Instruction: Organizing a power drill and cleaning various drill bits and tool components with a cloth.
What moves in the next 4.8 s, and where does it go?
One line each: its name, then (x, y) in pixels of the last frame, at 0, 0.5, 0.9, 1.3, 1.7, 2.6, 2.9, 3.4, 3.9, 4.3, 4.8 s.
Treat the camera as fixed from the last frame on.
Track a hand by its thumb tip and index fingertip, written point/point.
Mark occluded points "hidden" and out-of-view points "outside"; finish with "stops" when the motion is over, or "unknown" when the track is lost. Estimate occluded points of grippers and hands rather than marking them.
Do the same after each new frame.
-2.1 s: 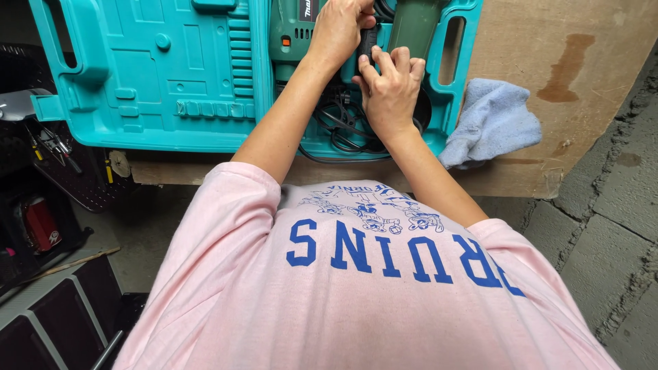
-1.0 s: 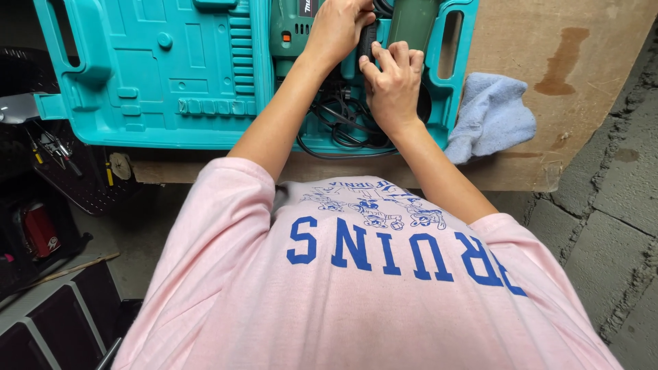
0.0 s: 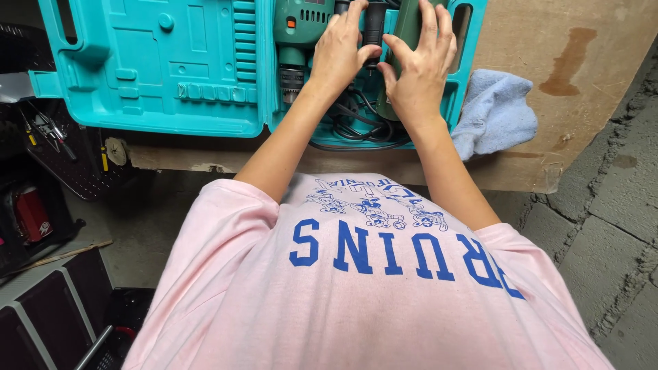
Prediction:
black ribbed side handle: (374, 26) (382, 28) (381, 27) (380, 25) (381, 26) (374, 60) (376, 59) (374, 65) (373, 68) (374, 65) (369, 63)
left hand: (378, 51)/(366, 4) (371, 39)/outside (355, 14)/(356, 5) (382, 60)/outside (379, 68)/outside (378, 40)/(374, 16) (381, 38)/(371, 15) (385, 35)/(370, 25) (382, 39)/(361, 35) (381, 41)/(358, 47) (378, 24)/(362, 31)
right hand: (383, 69)/(387, 47) (382, 69)/(388, 71) (387, 59)/(388, 59) (381, 60)/(388, 44) (387, 61)/(390, 59) (385, 56)/(392, 30) (385, 55)/(392, 20) (383, 56)/(391, 27) (379, 52)/(390, 42) (378, 54)/(387, 41) (380, 46)/(390, 27)

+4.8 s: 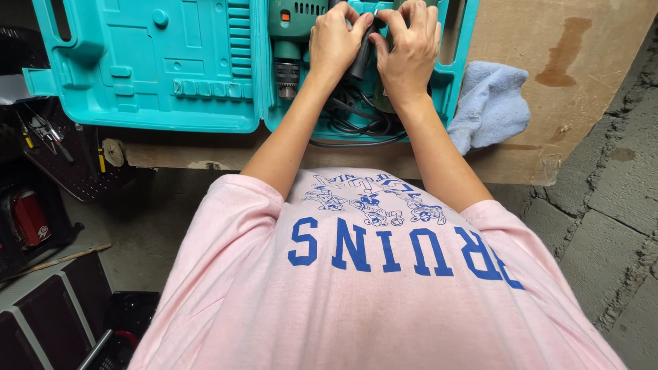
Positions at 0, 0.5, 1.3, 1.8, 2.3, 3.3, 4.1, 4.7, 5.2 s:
black ribbed side handle: (362, 57) (366, 44) (370, 46) (372, 44) (372, 41) hidden (436, 88) stops
left hand: (370, 18)/(355, 25) (364, 13)/(359, 6) (379, 13)/outside (371, 24)/(371, 3) (374, 23)/(368, 12) unknown
right hand: (373, 39)/(382, 19) (371, 49)/(390, 29) (369, 72)/(372, 36) (372, 64)/(373, 40) (369, 70)/(372, 59) (389, 70)/(389, 62) (388, 129)/(378, 125) (237, 225)/(234, 227) (148, 262)/(140, 256)

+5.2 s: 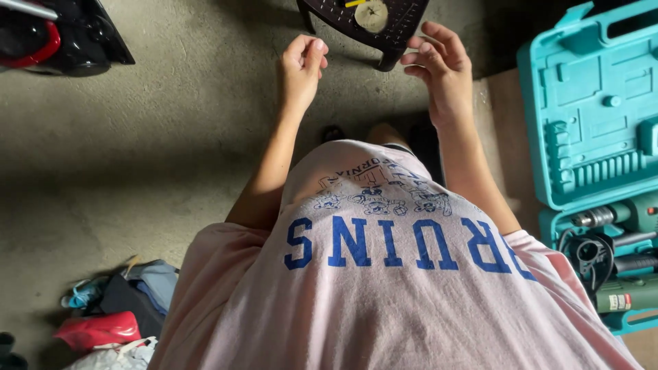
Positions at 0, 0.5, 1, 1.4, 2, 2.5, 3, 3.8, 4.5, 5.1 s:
yellow and black screwdriver: (356, 3) (356, 3) (356, 3) (356, 3) outside outside outside (464, 24) (537, 173) (577, 195)
metal saw blade with adapter: hidden outside outside outside outside outside outside (506, 51) (564, 194) (605, 228)
left hand: (321, 41)/(326, 53) outside outside outside outside outside outside (500, 8)/(499, 2) (582, 199)/(583, 190) (652, 231)/(631, 224)
right hand: (425, 45)/(424, 28) outside outside outside outside outside outside (539, 22)/(535, 21) (608, 207)/(608, 201) outside/(653, 236)

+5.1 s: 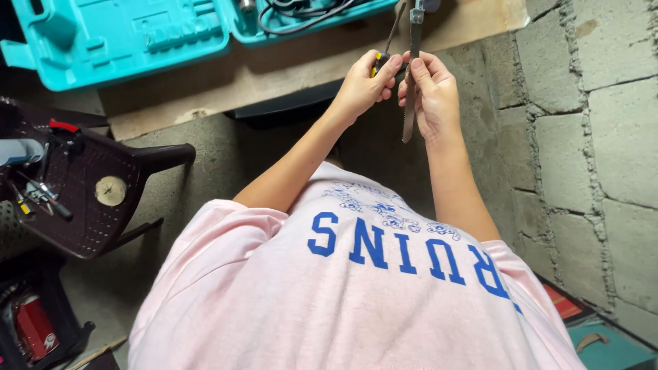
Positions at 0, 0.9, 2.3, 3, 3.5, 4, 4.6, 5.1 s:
light blue cloth: hidden (423, 7) outside outside outside (418, 13) outside outside
yellow and black screwdriver: (379, 66) outside hidden outside outside outside outside outside
metal saw blade with adapter: (412, 67) (406, 27) outside stops
left hand: (400, 60)/(392, 71) (413, 1)/(407, 11) outside outside outside outside outside outside
right hand: (418, 58)/(409, 57) (416, 24)/outside outside outside outside outside outside outside

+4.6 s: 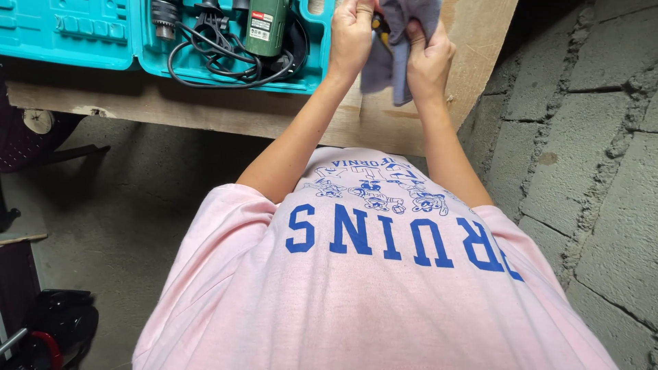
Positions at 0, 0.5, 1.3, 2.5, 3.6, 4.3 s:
light blue cloth: (401, 43) (437, 45) (432, 45) (458, 6) (393, 45) (435, 24)
yellow and black screwdriver: (381, 31) (371, 3) (388, 22) stops
metal saw blade with adapter: (380, 8) (380, 8) (378, 41) (405, 2) (386, 5) outside
left hand: outside/(379, 14) (363, 29)/(355, 5) (377, 36)/(370, 36) (404, 15)/(403, 37) outside outside
right hand: (420, 20)/(415, 18) (464, 23)/(455, 20) (460, 36)/(457, 23) outside (415, 31)/(407, 10) (460, 18)/(441, 4)

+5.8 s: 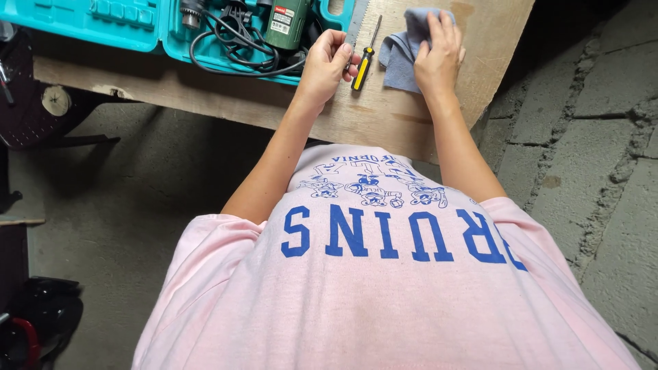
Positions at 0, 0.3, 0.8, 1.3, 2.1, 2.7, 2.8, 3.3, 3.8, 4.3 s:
light blue cloth: (408, 53) (420, 96) stops
yellow and black screwdriver: (363, 68) (363, 68) (330, 88) (332, 78) (217, 96) (93, 51) (92, 39) (90, 24) (100, 23) (109, 29)
metal saw blade with adapter: (356, 23) (334, 27) (227, 74) (269, 61) (177, 78) (65, 59) (76, 47) (78, 41) (80, 34) (80, 34)
left hand: (349, 43)/(353, 42) (326, 49)/(331, 47) (230, 108)/(237, 106) (260, 91)/(267, 88) (184, 97)/(189, 91) (73, 69)/(80, 74) (77, 57)/(83, 64) (88, 44)/(81, 42) (143, 71)/(127, 71) (146, 74)/(137, 77)
right hand: (428, 43)/(432, 15) (360, 55)/(364, 62) (336, 82)/(344, 91) (352, 68)/(354, 74) (241, 95)/(240, 80) (152, 53)/(127, 42) (148, 44)/(127, 30) (127, 15)/(128, 8) (138, 17)/(149, 15) (140, 21)/(152, 23)

